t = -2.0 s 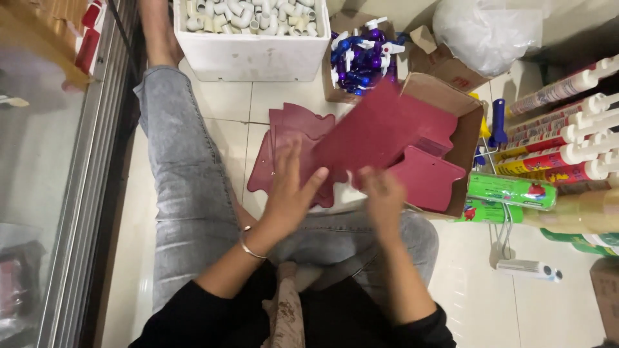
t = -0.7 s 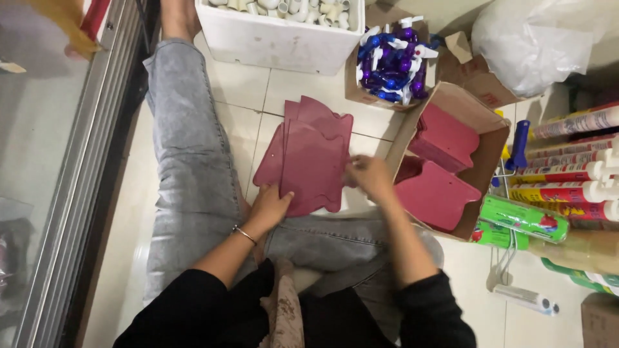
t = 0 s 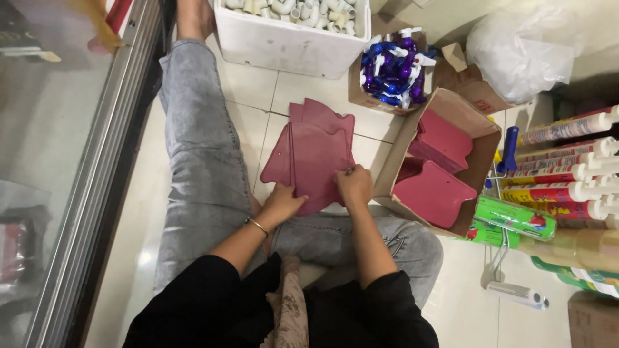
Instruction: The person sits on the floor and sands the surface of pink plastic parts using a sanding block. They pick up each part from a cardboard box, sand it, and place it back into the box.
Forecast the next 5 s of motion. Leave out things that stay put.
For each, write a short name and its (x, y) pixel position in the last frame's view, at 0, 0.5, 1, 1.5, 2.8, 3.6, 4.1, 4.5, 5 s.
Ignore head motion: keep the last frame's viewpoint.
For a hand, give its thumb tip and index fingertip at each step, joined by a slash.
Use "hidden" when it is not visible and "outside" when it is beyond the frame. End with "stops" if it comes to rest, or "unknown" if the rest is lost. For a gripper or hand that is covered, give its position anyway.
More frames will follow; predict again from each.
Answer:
pink plastic scraper: (317, 166) (317, 164) (333, 205) (365, 196) (366, 185) (366, 172) (358, 164) (365, 171) (332, 193)
gray-beige sanding cloth: (348, 173) (352, 176) (380, 174) (335, 167) (310, 198) (383, 180) (356, 199) (399, 208) (345, 236)
left hand: (309, 197)/(295, 189) (311, 199)/(294, 188) (311, 194)/(305, 178) (318, 193)/(327, 173) (289, 156)/(308, 174) (295, 145)/(330, 143) (290, 146)/(316, 147) (300, 154)/(311, 143) (296, 161)/(305, 175)
right hand: (341, 174)/(348, 172) (343, 178)/(353, 175) (369, 182)/(362, 170) (323, 191)/(320, 159) (297, 229)/(282, 211) (370, 196)/(364, 173) (350, 213)/(343, 190) (420, 183)/(410, 180) (376, 263)/(335, 242)

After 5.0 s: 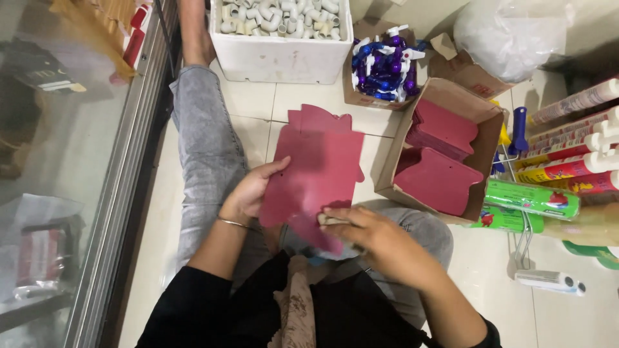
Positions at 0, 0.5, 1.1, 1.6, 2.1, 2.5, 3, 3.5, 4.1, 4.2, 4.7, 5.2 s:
pink plastic scraper: (314, 182) (341, 169) (336, 184) (348, 182) (346, 189) (347, 167) (332, 153) (302, 137) (362, 144) (415, 139) (444, 132) (443, 127)
gray-beige sanding cloth: (334, 222) (327, 161) (365, 140) (368, 154) (375, 134) (320, 170) (348, 171) (385, 177) (375, 202) (402, 193) (442, 150) (445, 154)
left hand: (288, 160)/(298, 173) (298, 141)/(342, 158) (306, 182)/(319, 181) (326, 179)/(329, 187) (314, 165)/(352, 170) (301, 147)/(343, 152) (276, 132)/(317, 133) (239, 105)/(279, 108) (372, 172)/(348, 133) (359, 175)/(355, 153) (294, 179)/(292, 174) (297, 182)/(293, 179)
right hand: (367, 247)/(322, 227) (314, 183)/(316, 152) (351, 155)/(347, 126) (361, 162)/(379, 125) (371, 148)/(381, 115) (308, 195)/(301, 167) (339, 192)/(336, 167) (390, 189)/(380, 172) (363, 194)/(364, 195) (407, 178)/(403, 184) (437, 129)/(440, 139) (439, 148)/(444, 147)

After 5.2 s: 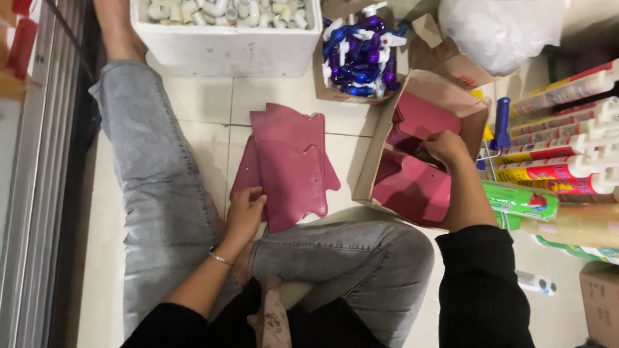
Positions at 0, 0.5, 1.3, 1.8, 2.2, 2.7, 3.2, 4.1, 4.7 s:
pink plastic scraper: (292, 184) (292, 184) (280, 197) (299, 200) (306, 209) (311, 214) (314, 217) (315, 213) (314, 192)
gray-beige sanding cloth: (426, 150) (328, 199) (337, 199) (306, 189) (326, 182) (319, 191) (350, 191) (292, 230) (279, 236)
left hand: (263, 195)/(259, 189) (274, 201)/(263, 195) (266, 206)/(217, 159) (279, 223)/(284, 198) (276, 236)/(279, 226) (280, 251)/(286, 246) (295, 255)/(305, 239) (242, 201)/(279, 224) (254, 186)/(295, 180)
right hand: (419, 145)/(424, 141) (327, 188)/(334, 183) (326, 214)/(329, 200) (315, 196)/(326, 168) (321, 198)/(315, 171) (320, 202)/(308, 194) (350, 195)/(363, 159) (256, 264)/(239, 246) (294, 243)/(279, 223)

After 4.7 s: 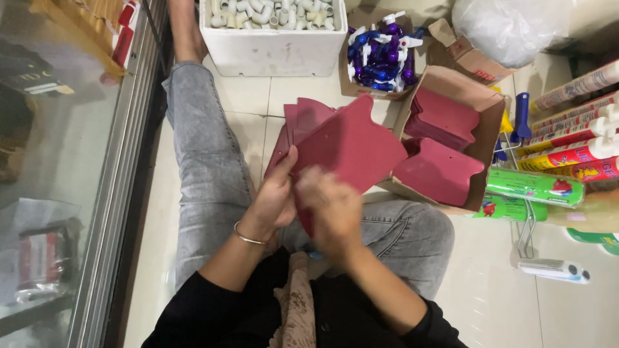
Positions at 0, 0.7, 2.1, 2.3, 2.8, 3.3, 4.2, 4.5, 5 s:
pink plastic scraper: (340, 158) (330, 143) (328, 171) (339, 163) (339, 172) (341, 178) (330, 161) (332, 162) (316, 141)
gray-beige sanding cloth: (311, 186) (306, 205) (346, 176) (313, 170) (322, 160) (389, 148) (307, 187) (351, 161) (339, 182)
left hand: (292, 147)/(325, 145) (276, 141)/(305, 135) (293, 145)/(338, 160) (295, 151)/(336, 155) (298, 158)/(334, 161) (303, 162)/(336, 167) (281, 149)/(322, 159) (303, 151)/(337, 149) (275, 136)/(308, 127)
right hand: (323, 193)/(312, 174) (305, 219)/(290, 208) (336, 184)/(342, 163) (307, 192)/(304, 165) (315, 180)/(312, 155) (390, 149)/(403, 121) (306, 209)/(291, 192) (338, 178)/(342, 151) (341, 201)/(329, 180)

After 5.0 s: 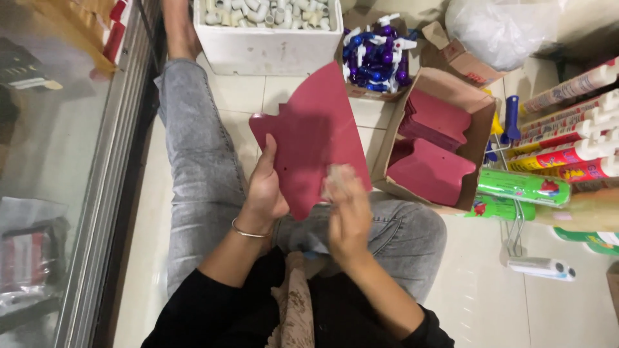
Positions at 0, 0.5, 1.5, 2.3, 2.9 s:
pink plastic scraper: (314, 140) (293, 134) (458, 130) (439, 118) (433, 112)
gray-beige sanding cloth: (337, 182) (381, 181) (438, 172) (438, 146) (344, 196)
left hand: (272, 135)/(305, 126) (246, 125)/(279, 113) (363, 191)/(350, 160) (295, 184)/(282, 180) (299, 185)/(288, 183)
right hand: (338, 201)/(326, 180) (388, 188)/(376, 177) (449, 146)/(445, 161) (432, 134)/(446, 141) (337, 179)/(343, 176)

